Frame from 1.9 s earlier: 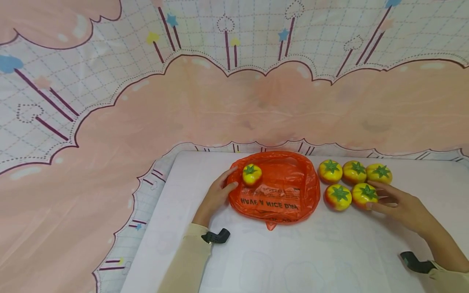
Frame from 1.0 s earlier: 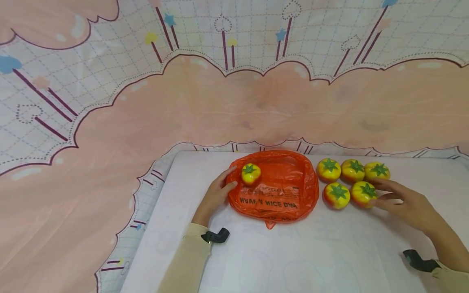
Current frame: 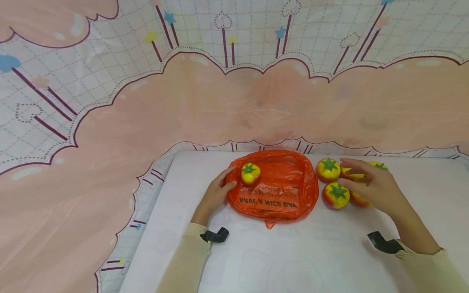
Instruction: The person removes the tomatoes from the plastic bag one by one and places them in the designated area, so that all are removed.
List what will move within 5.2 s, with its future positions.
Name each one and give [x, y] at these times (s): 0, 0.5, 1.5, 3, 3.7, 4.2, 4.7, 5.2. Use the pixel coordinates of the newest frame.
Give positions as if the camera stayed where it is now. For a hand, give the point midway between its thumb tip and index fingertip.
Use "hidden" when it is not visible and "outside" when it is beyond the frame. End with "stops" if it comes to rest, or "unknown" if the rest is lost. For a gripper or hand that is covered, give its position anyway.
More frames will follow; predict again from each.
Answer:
yellow-red tomato with green stem: [251, 173] [251, 173] [251, 173] [251, 172] [251, 173] [252, 172] [253, 169] [259, 168]
right hand: [334, 172] [306, 170] [264, 173] [246, 172] [246, 173] [248, 172] [249, 169] [256, 168]

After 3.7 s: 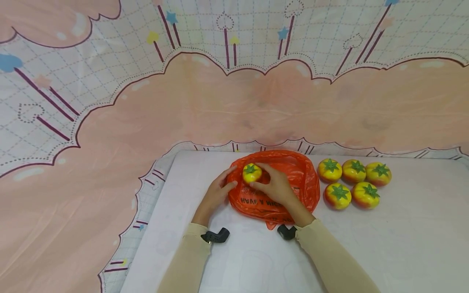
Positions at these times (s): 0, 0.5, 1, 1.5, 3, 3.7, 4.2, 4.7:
yellow-red tomato with green stem: [252, 173] [252, 173] [254, 170] [261, 169] [286, 164] [314, 156] [336, 154] [360, 155]
right hand: [247, 173] [249, 173] [250, 170] [257, 169] [283, 164] [312, 156] [335, 152] [359, 151]

